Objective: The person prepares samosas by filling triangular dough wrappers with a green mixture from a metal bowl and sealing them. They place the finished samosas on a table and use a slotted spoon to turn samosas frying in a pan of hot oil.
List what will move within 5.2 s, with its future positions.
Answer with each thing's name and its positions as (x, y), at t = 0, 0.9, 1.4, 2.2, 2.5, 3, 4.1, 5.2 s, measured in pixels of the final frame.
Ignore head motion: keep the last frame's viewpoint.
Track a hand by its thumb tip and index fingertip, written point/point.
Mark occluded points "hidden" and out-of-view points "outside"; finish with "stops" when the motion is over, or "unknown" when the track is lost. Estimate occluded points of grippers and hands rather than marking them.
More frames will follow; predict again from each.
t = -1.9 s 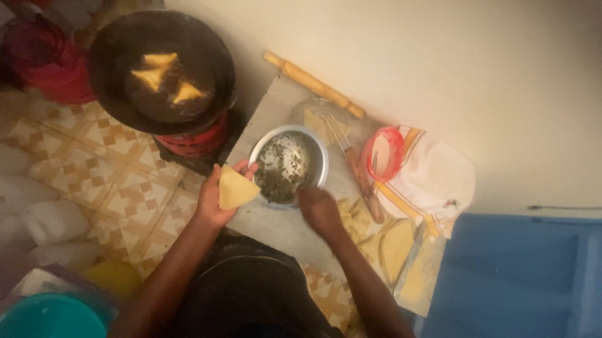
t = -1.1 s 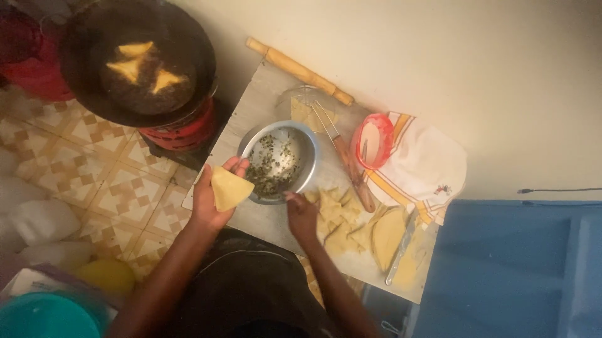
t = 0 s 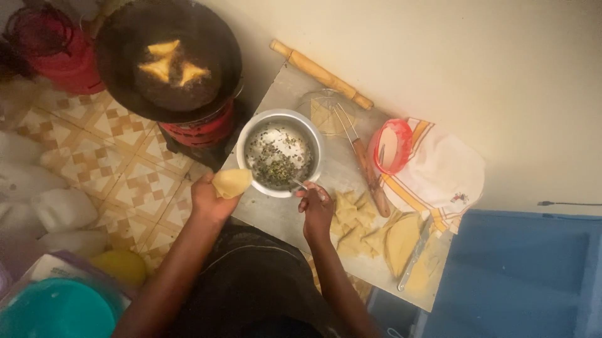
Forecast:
triangular dough wrapper: (231, 182) (243, 164) (245, 166) (237, 167) (237, 166) (247, 173) (289, 166) (266, 168)
metal spoon: (298, 183) (293, 169) (297, 170) (296, 174) (297, 175) (302, 176) (322, 177) (292, 187)
left hand: (213, 174)/(228, 164) (243, 186)/(230, 144) (259, 180)/(245, 157) (247, 185)/(245, 179) (244, 183)/(240, 180) (243, 165)/(241, 161) (245, 139)/(255, 127) (251, 145)/(265, 153)
right hand: (311, 188)/(305, 183) (306, 173)/(300, 165) (310, 175)/(304, 168) (311, 180)/(304, 173) (311, 182)/(305, 175) (319, 182)/(310, 175) (340, 181)/(330, 175) (303, 208)/(295, 202)

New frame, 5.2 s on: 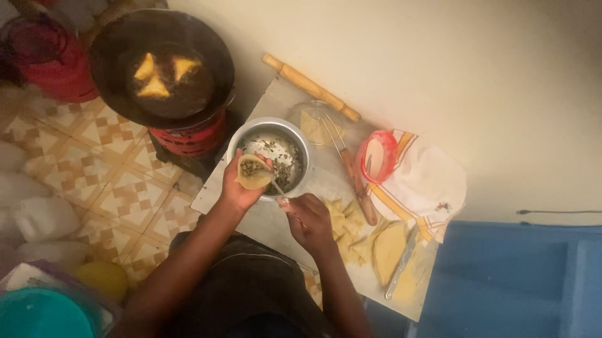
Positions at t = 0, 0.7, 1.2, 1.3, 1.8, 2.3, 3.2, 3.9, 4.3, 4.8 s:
triangular dough wrapper: (253, 172) (250, 169) (251, 168) (258, 171) (244, 167) (218, 173) (219, 175) (239, 173) (232, 170) (241, 172)
metal spoon: (277, 187) (269, 190) (277, 189) (272, 185) (291, 167) (270, 174) (288, 185) (253, 184) (265, 186) (272, 178)
left hand: (239, 149)/(253, 157) (237, 148)/(252, 155) (237, 146)/(252, 153) (247, 149)/(260, 157) (223, 145)/(240, 151) (197, 169)/(213, 155) (213, 158)/(220, 156) (231, 155)/(248, 155) (224, 152)/(243, 153) (231, 149)/(252, 153)
right hand: (287, 208)/(279, 202) (279, 210)/(275, 208) (287, 212)/(282, 208) (278, 199)/(275, 196) (312, 181)/(301, 190) (273, 178)/(270, 175) (315, 189)/(305, 184) (267, 206)/(267, 202) (285, 209)/(279, 202) (254, 202)/(254, 200)

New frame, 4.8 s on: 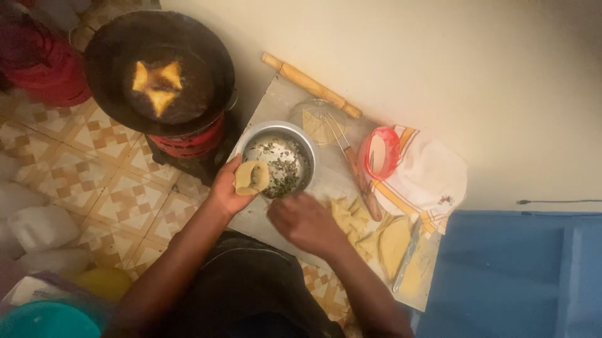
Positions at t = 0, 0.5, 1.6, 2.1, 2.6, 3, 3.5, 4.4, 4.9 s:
triangular dough wrapper: (251, 177) (216, 171) (270, 181) (278, 194) (271, 201) (269, 200) (275, 194) (274, 203) (280, 212)
metal spoon: (287, 185) (291, 178) hidden hidden (277, 176) stops
left hand: (240, 155)/(261, 158) (212, 153)/(222, 151) (261, 188)/(266, 169) (264, 197)/(274, 179) (260, 211)/(270, 188) (256, 209)/(267, 184) (273, 215)/(266, 183) (282, 213)/(284, 189) (279, 219)/(282, 203)
right hand: (272, 210)/(272, 208) (291, 181)/(292, 183) (277, 183)/(278, 180) (269, 190)/(283, 183) (267, 204)/(268, 181) (271, 199)/(277, 171) (276, 193)/(288, 174) (275, 213)/(279, 188) (283, 224)/(290, 194)

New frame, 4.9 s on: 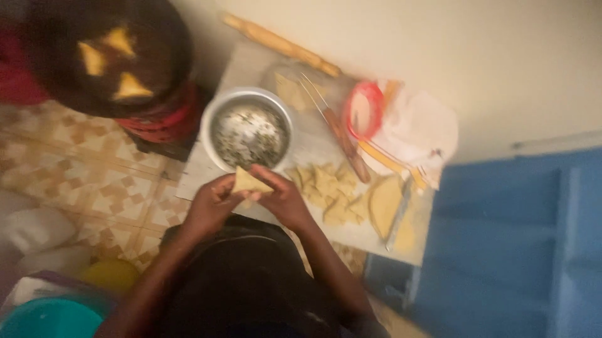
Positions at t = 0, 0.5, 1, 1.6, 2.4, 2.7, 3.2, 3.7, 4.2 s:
triangular dough wrapper: (249, 183) (271, 198) (329, 205) hidden hidden hidden hidden hidden hidden
triangular dough wrapper: hidden hidden hidden hidden (336, 88) (330, 114) (291, 168) (274, 180) (243, 185)
left hand: (247, 191)/(251, 174) (272, 203)/(272, 187) (307, 209)/(311, 193) (228, 207)/(234, 204) (175, 223)/(181, 213) (247, 182)/(245, 169) (282, 181)/(281, 173) (273, 193)/(270, 193) (212, 166)/(219, 151)
right hand: (253, 196)/(259, 164) (273, 204)/(280, 189) (331, 209)/(336, 199) (352, 145)/(353, 142) (341, 87)/(347, 88) (343, 116)/(349, 113) (296, 179)/(302, 182) (287, 188)/(283, 181) (253, 192)/(243, 172)

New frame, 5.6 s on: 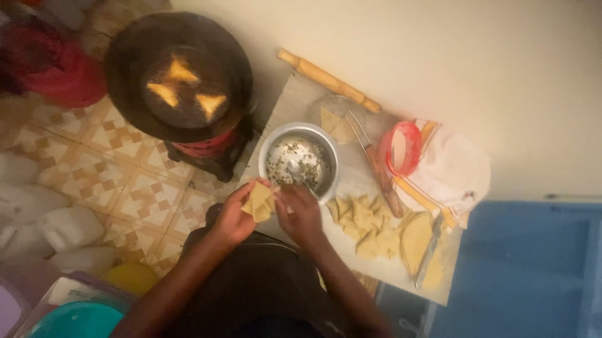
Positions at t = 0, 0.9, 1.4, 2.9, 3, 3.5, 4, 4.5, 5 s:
triangular dough wrapper: (260, 201) (255, 187) (257, 191) (233, 185) (232, 183) (264, 182) (270, 168) (289, 178) (279, 174)
metal spoon: (303, 177) (322, 194) (320, 184) (295, 195) (298, 192) (304, 195) (321, 198) (310, 191) (312, 193)
metal bowl of green filling: (299, 163) (305, 169) (304, 177) (283, 159) stops
left hand: (253, 183)/(264, 180) (241, 169)/(259, 165) (243, 170)/(264, 168) (217, 175)/(232, 163) (213, 172)/(227, 160) (252, 165)/(255, 160) (256, 157)/(267, 153) (275, 159)/(290, 159) (269, 152)/(285, 154)
right hand: (278, 197)/(277, 191) (337, 199)/(336, 196) (332, 201)/(328, 196) (308, 205)/(303, 198) (312, 205)/(307, 197) (318, 207)/(311, 199) (338, 210)/(331, 201) (323, 199)/(318, 191) (331, 210)/(329, 208)

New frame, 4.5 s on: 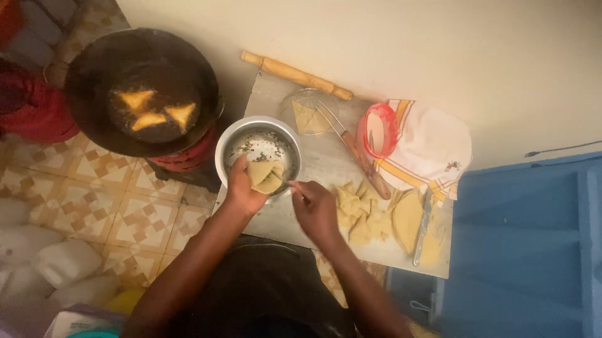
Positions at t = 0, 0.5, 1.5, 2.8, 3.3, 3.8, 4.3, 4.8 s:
triangular dough wrapper: (265, 176) (255, 173) (261, 179) (236, 171) (239, 182) (257, 184) (251, 178) (269, 181)
metal spoon: (285, 184) (286, 185) (280, 188) (274, 174) hidden hidden hidden hidden
left hand: (247, 158)/(263, 156) (241, 153)/(258, 152) (254, 158)/(269, 162) (216, 159)/(237, 149) (224, 162)/(238, 159) (257, 175)/(248, 156) (244, 178)/(254, 170) (260, 191)/(266, 167)
right hand: (296, 189)/(290, 182) (305, 198)/(303, 197) (287, 201)/(286, 204) (275, 178)/(278, 182) (252, 177)/(257, 172) (262, 172)/(263, 169) (251, 182)/(263, 161) (267, 184)/(268, 167)

